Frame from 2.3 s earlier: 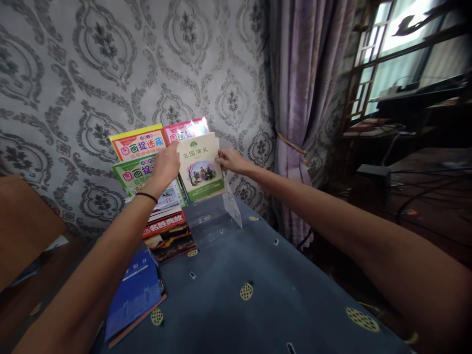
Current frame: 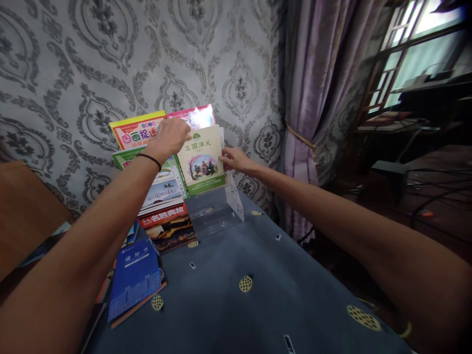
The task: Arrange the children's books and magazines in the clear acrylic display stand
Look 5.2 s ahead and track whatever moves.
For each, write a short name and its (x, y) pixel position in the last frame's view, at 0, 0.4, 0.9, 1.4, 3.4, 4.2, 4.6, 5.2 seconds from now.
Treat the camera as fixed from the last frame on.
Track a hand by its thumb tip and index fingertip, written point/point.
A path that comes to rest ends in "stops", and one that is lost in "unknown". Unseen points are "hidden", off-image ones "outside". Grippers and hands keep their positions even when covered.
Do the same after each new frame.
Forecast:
left hand: (191, 136)/(186, 136) (191, 140)/(188, 140) (184, 141)/(186, 137) (182, 140)/(182, 141) (175, 136)/(173, 146) unknown
right hand: (220, 158)/(217, 159) (219, 160)/(218, 162) (220, 160)/(219, 163) (214, 132)/(214, 135) (217, 128)/(213, 128) (206, 139)/(196, 136) (201, 139)/(197, 136) (201, 139)/(196, 136)

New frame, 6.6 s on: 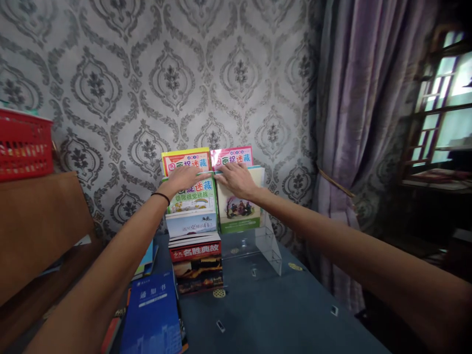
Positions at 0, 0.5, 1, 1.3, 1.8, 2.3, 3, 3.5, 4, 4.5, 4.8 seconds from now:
left hand: (209, 176)/(201, 177) (183, 176)/(176, 175) (179, 174)/(182, 176) (179, 174)/(181, 176) (178, 175)/(181, 178) (177, 174)/(181, 177) (173, 183)/(179, 186) (173, 182)/(178, 183) (171, 183)/(170, 185) (190, 177)/(181, 171) (216, 174)/(199, 179)
right hand: (213, 174)/(216, 172) (201, 178)/(206, 176) (198, 175)/(207, 180) (206, 180)/(204, 170) (209, 191)/(211, 177) (208, 192)/(212, 182) (219, 201)/(215, 192) (222, 211)/(211, 202) (226, 196)/(217, 189) (217, 176)/(221, 172) (217, 172)/(221, 172)

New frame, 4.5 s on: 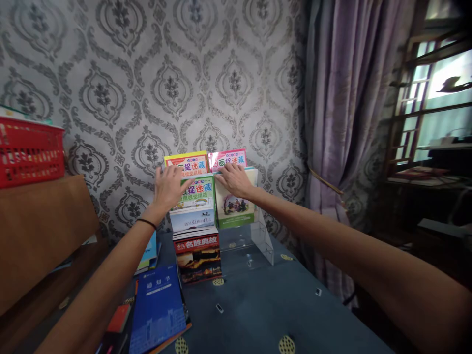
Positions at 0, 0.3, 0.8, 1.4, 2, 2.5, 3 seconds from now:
left hand: (191, 177)/(184, 173) (214, 174)/(199, 179) (214, 171)/(199, 180) (199, 169)/(190, 178) (159, 161)/(177, 174) (173, 161)/(177, 171) (222, 178)/(218, 177)
right hand: (215, 176)/(219, 173) (215, 173)/(219, 173) (215, 171)/(218, 173) (211, 182)/(213, 170) (210, 180)/(209, 175) (219, 182)/(219, 170) (234, 180)/(230, 174)

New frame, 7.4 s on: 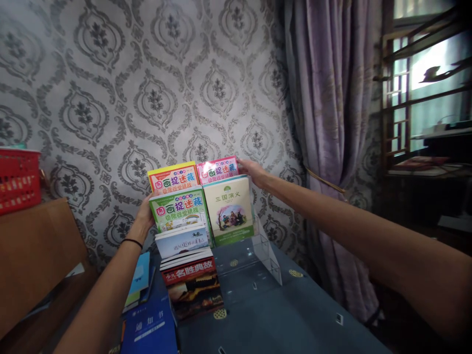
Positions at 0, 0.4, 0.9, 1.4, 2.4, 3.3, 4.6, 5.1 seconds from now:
left hand: (163, 190)/(168, 186) (164, 190)/(167, 184) (162, 190)/(170, 189) (166, 200)/(171, 198) (167, 199)/(171, 194) unknown

